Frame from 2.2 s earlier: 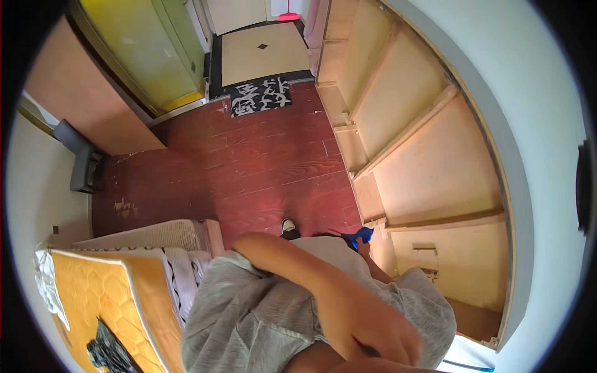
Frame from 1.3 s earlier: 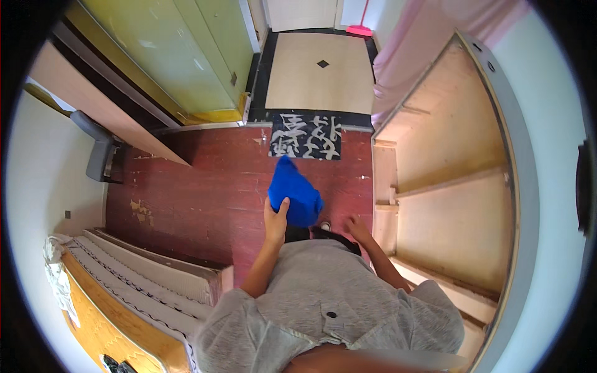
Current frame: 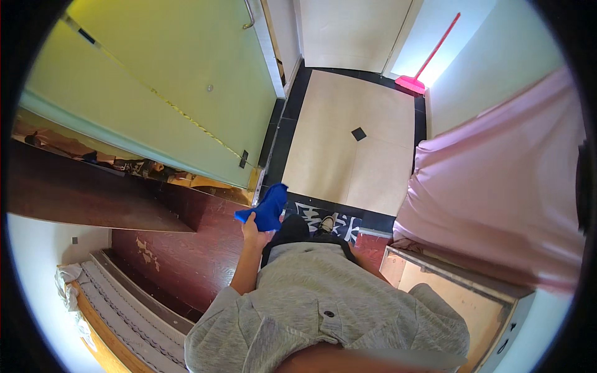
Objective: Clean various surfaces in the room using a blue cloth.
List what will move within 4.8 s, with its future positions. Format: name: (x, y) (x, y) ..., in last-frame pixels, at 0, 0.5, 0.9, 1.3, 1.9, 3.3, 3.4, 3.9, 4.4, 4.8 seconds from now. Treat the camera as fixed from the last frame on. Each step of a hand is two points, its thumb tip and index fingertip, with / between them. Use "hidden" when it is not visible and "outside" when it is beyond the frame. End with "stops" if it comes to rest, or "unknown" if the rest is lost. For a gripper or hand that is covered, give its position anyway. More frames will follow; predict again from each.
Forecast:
blue cloth: (267, 209) (274, 158) (272, 140) (279, 119) (285, 87) (304, 53) (305, 54) (301, 50) (297, 6) outside
left hand: (252, 212)/(257, 209) (259, 159)/(262, 160) (258, 137)/(261, 139) (267, 118)/(270, 121) (276, 85)/(277, 88) (293, 53)/(294, 57) (295, 55)/(296, 59) (294, 50)/(294, 55) (299, 6)/(292, 9) outside
right hand: (343, 246)/(341, 246) (359, 213)/(358, 215) (366, 182)/(365, 185) (373, 139)/(373, 147) (372, 108)/(372, 117) (367, 52)/(368, 56) (366, 51)/(367, 55) (361, 55)/(359, 55) (360, 48)/(351, 46) (338, 33)/(326, 32)

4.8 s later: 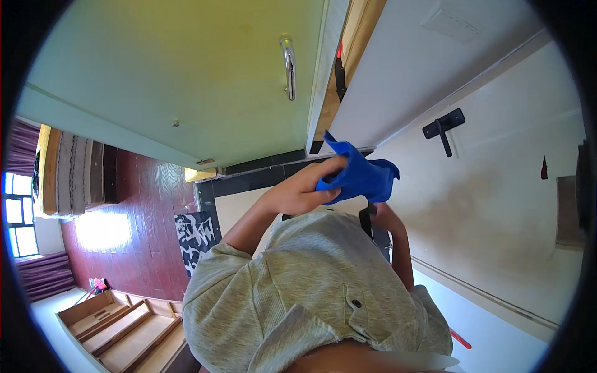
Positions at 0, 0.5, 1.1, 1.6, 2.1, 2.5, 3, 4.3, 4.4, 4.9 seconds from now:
blue cloth: (359, 177) outside outside (351, 35) (320, 122) (317, 141) (313, 151) (275, 48) (274, 57) (306, 73)
left hand: (334, 189)/(352, 158) outside unknown
right hand: (365, 214)/(363, 195) outside outside (366, 49)/(388, 48) (315, 114)/(328, 118) (316, 133)/(328, 137) (316, 145)/(328, 152) (276, 60)/(299, 39) (277, 65)/(290, 51) (296, 85)/(304, 68)

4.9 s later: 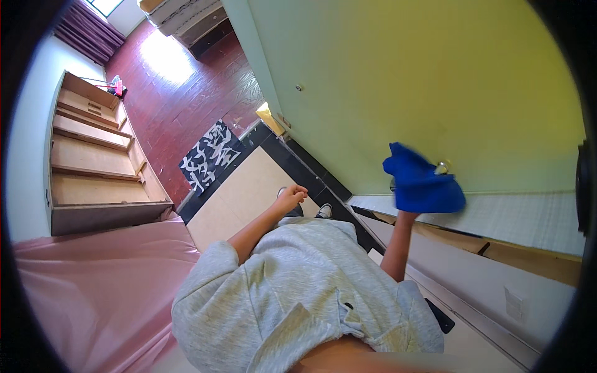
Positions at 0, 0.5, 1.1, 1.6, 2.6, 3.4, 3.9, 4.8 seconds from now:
blue cloth: (422, 183) (402, 201) (316, 38) (515, 110) outside (511, 102) outside (484, 144)
left hand: (304, 192)/(307, 190) (326, 156)/(336, 139) (271, 15)/outside (470, 53)/(494, 58) outside (473, 94)/(496, 101) outside (466, 147)/(489, 144)
right hand: (406, 180)/(425, 177) (391, 165)/(407, 162) (285, 55)/(298, 32) (488, 92)/(539, 152) outside (509, 128)/(536, 148) outside (485, 166)/(507, 173)

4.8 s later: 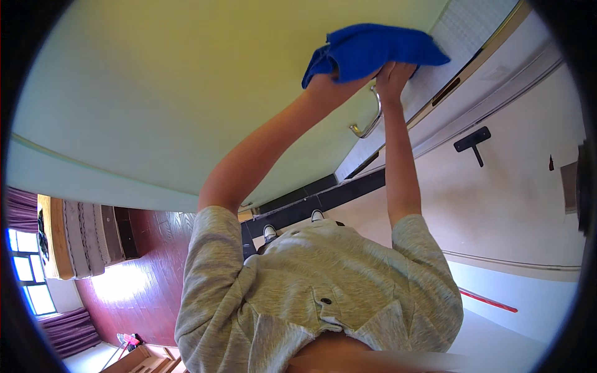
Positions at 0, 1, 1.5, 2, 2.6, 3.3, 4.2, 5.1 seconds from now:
blue cloth: (373, 49) (111, 174) (145, 154) (275, 78) (336, 112) (304, 95) (167, 166) (153, 186)
left hand: (375, 68)/(382, 48) (114, 188)/(98, 178) (146, 168)/(131, 156) (255, 114)/(252, 101) (315, 138)/(320, 124) (268, 140)/(277, 122) (139, 194)/(133, 186) (155, 179)/(137, 179)
right hand: (386, 56)/(399, 40) (115, 192)/(113, 182) (157, 163)/(148, 147) (294, 73)/(298, 53) (338, 113)/(341, 100) (308, 91)/(336, 69) (175, 153)/(183, 131) (168, 184)/(161, 171)

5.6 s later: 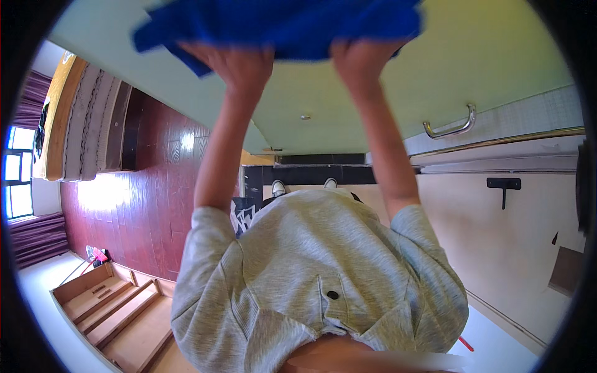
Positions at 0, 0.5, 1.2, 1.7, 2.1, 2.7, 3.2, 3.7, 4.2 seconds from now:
blue cloth: (285, 23) (334, 109) (376, 79) (234, 49) (222, 95) (259, 146) (270, 155) (301, 149) (304, 148)
left hand: (269, 37)/(236, 14) (327, 112)/(320, 98) (355, 88)/(362, 72) (177, 45)/(152, 38) (202, 98)/(184, 89) (257, 141)/(255, 142) (272, 147)/(266, 148) (295, 151)/(290, 151) (296, 149)/(294, 146)
right hand: (334, 29)/(356, 6) (358, 116)/(361, 105) (403, 85)/(413, 77) (238, 17)/outside (254, 101)/(254, 86) (289, 154)/(286, 149) (289, 147)/(287, 147) (319, 148)/(317, 147) (330, 142)/(327, 142)

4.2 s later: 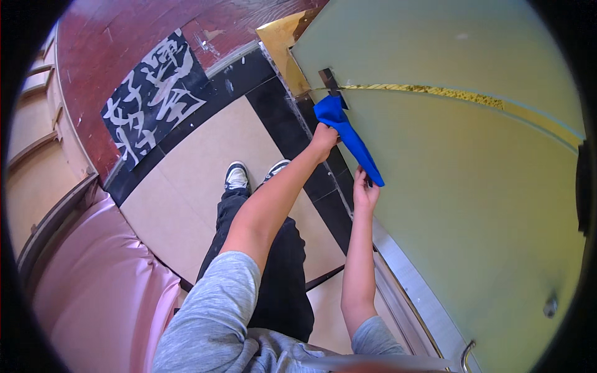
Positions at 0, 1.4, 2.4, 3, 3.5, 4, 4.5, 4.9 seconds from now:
blue cloth: (349, 137) hidden (373, 150) (372, 165) (524, 331) hidden (483, 287) (475, 295)

